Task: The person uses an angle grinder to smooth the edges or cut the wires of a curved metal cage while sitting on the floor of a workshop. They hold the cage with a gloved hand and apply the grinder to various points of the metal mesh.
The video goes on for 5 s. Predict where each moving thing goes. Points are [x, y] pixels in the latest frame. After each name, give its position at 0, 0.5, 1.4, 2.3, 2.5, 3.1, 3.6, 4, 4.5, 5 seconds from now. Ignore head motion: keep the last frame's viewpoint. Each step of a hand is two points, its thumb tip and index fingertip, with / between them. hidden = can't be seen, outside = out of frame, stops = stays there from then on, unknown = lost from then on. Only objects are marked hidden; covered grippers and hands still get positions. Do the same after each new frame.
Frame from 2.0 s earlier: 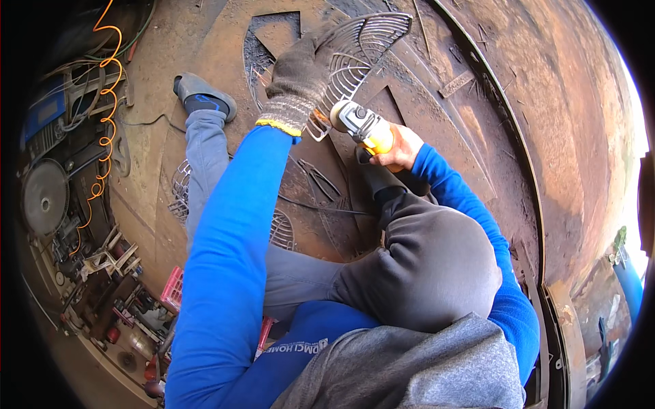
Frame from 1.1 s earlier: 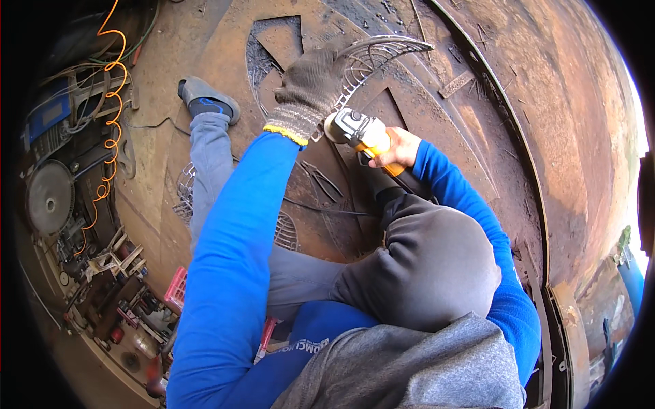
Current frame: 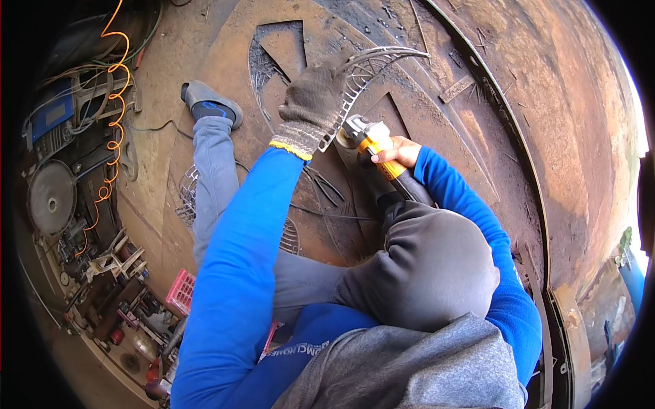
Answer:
curved metal wire cage: [356, 78] [352, 77] [356, 76] [359, 74] [360, 73] [365, 72] [363, 76] [362, 78] [332, 79] [352, 82]
yellow angle grinder: [380, 154] [382, 153] [380, 141] [379, 132] [377, 129] [373, 128] [376, 126] [376, 127] [413, 132] [400, 133]
left hand: [344, 73]/[339, 62] [338, 65]/[334, 52] [343, 67]/[341, 50] [350, 74]/[346, 62] [356, 73]/[351, 59] [352, 81]/[350, 64] [352, 67]/[343, 61] [352, 67]/[341, 64] [303, 71]/[293, 65] [328, 69]/[317, 54]
right hand: [372, 160]/[368, 153] [375, 158]/[370, 150] [374, 152]/[371, 139] [372, 149]/[372, 136] [370, 148]/[371, 137] [366, 148]/[377, 137] [368, 144]/[375, 133] [368, 146]/[374, 135] [399, 148]/[401, 132] [389, 150]/[394, 135]

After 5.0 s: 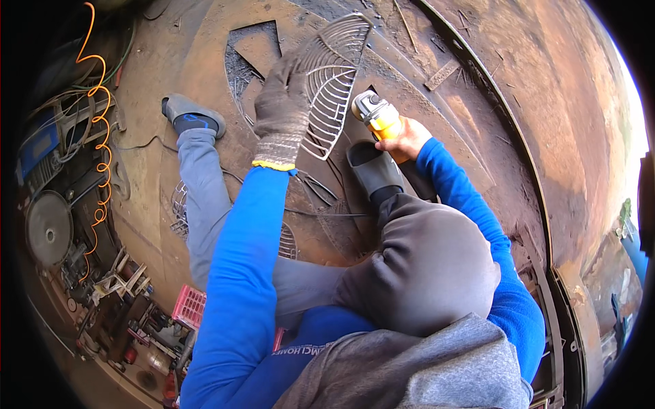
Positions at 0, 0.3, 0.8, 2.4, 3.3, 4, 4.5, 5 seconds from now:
curved metal wire cage: [330, 80] [337, 76] [348, 66] [346, 68] [339, 73] stops
yellow angle grinder: [386, 126] [377, 123] [373, 122] [368, 118] [374, 118] stops
left hand: [303, 70]/[289, 56] [319, 72]/[311, 55] [335, 76]/[328, 60] [329, 65]/[324, 47] [321, 64]/[315, 45] [324, 70]/[319, 50] stops
right hand: [376, 145]/[380, 128] [369, 144]/[375, 129] [366, 144]/[374, 130] [367, 141]/[379, 120] [367, 140]/[381, 124] [363, 142]/[367, 131] stops

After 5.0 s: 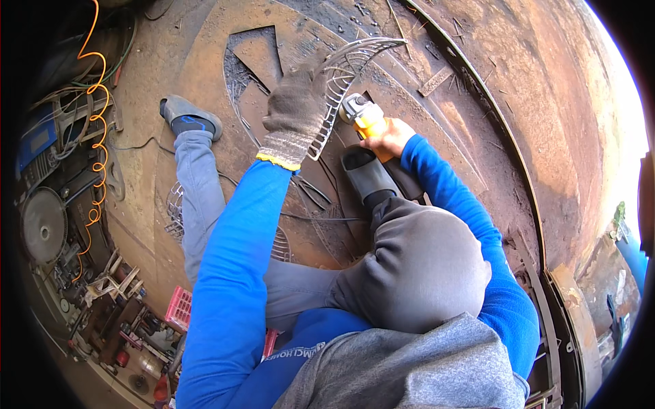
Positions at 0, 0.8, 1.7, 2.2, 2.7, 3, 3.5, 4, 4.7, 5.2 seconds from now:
curved metal wire cage: [340, 80] [328, 112] [337, 132] [333, 130] [287, 106] [288, 107] [261, 75] [299, 115] [286, 149] [304, 133]
yellow angle grinder: [370, 125] [399, 144] [392, 145] [395, 144] [419, 141] [409, 146] [403, 136] [391, 148] [399, 122] [610, 285]
left hand: [323, 75]/[317, 58] [318, 134]/[301, 121] [343, 170]/[335, 155] [329, 162]/[321, 150] [279, 150]/[260, 130] [289, 163]/[271, 126] [235, 104]/[236, 95] [264, 111]/[262, 110] [261, 165]/[275, 163] [290, 140]/[298, 140]
right hand: [363, 144]/[366, 134] [395, 129]/[384, 139] [384, 132]/[373, 139] [391, 136]/[382, 136] [414, 137]/[409, 136] [405, 142]/[402, 143] [396, 146]/[392, 136] [386, 169]/[380, 149] [396, 159]/[407, 124] [563, 289]/[599, 248]

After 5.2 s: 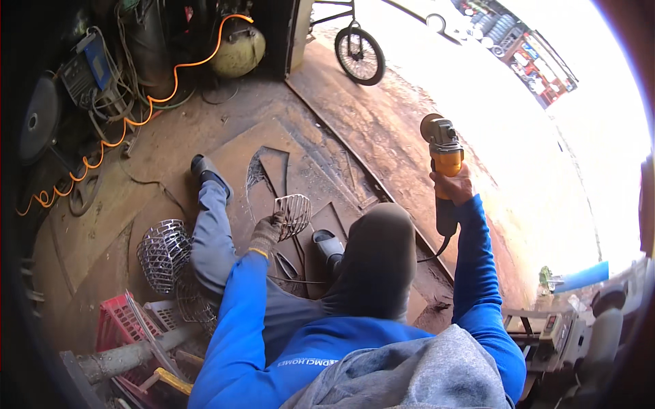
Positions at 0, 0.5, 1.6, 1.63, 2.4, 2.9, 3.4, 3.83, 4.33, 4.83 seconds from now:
curved metal wire cage: [293, 215] [297, 215] [289, 226] [282, 225] [287, 216] [287, 221] [268, 203] [258, 211] [272, 207] [285, 222]
yellow angle grinder: [446, 166] [510, 207] [346, 225] [345, 220] [488, 243] [476, 158] [412, 111] [425, 132] [435, 155] [447, 156]
left hand: [284, 215]/[285, 222] [291, 209]/[287, 217] [279, 220]/[278, 230] [271, 219]/[271, 228] [285, 213]/[281, 221] [288, 212]/[283, 218] [262, 198]/[263, 201] [256, 203]/[254, 199] [259, 206]/[253, 192] [272, 208]/[271, 207]
right hand: [431, 177]/[434, 164] [493, 217]/[498, 205] [336, 229]/[338, 224] [337, 225]/[337, 220] [481, 240]/[482, 237] [464, 159]/[475, 150] [394, 105]/[403, 93] [445, 106]/[423, 107] [463, 125]/[442, 121] [490, 128]/[464, 117]

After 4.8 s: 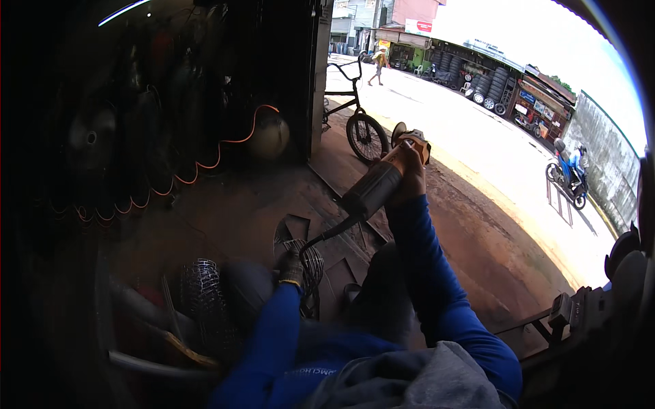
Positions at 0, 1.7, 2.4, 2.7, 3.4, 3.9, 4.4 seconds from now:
yellow angle grinder: [391, 171] hidden [364, 217] [342, 245] [341, 272] [338, 279] [339, 279]
left hand: [294, 252]/[294, 253] [292, 245]/[297, 252] [295, 249]/[297, 255] [291, 256]/[288, 265] [293, 257]/[288, 268] [289, 267]/[284, 269] [300, 260]/[287, 274]
right hand: [410, 144]/[398, 146] [422, 122]/[411, 120] [352, 221]/[355, 213] [334, 251]/[342, 246] [333, 275]/[340, 278] [331, 280]/[336, 284] [333, 280]/[337, 285]

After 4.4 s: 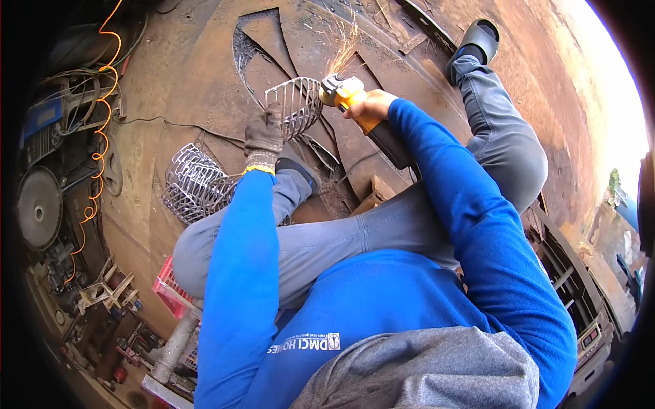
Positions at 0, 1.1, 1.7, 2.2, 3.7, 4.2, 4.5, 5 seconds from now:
curved metal wire cage: [294, 106] [293, 104] [295, 104] [304, 101] [290, 97] [286, 98] [290, 92] [295, 95]
left hand: [280, 105]/[274, 123] [276, 101]/[278, 124] [276, 102]/[277, 120] [286, 103]/[282, 115] [269, 91]/[265, 102] [270, 95]/[260, 107] [272, 82]/[263, 83] [278, 82]/[268, 82]

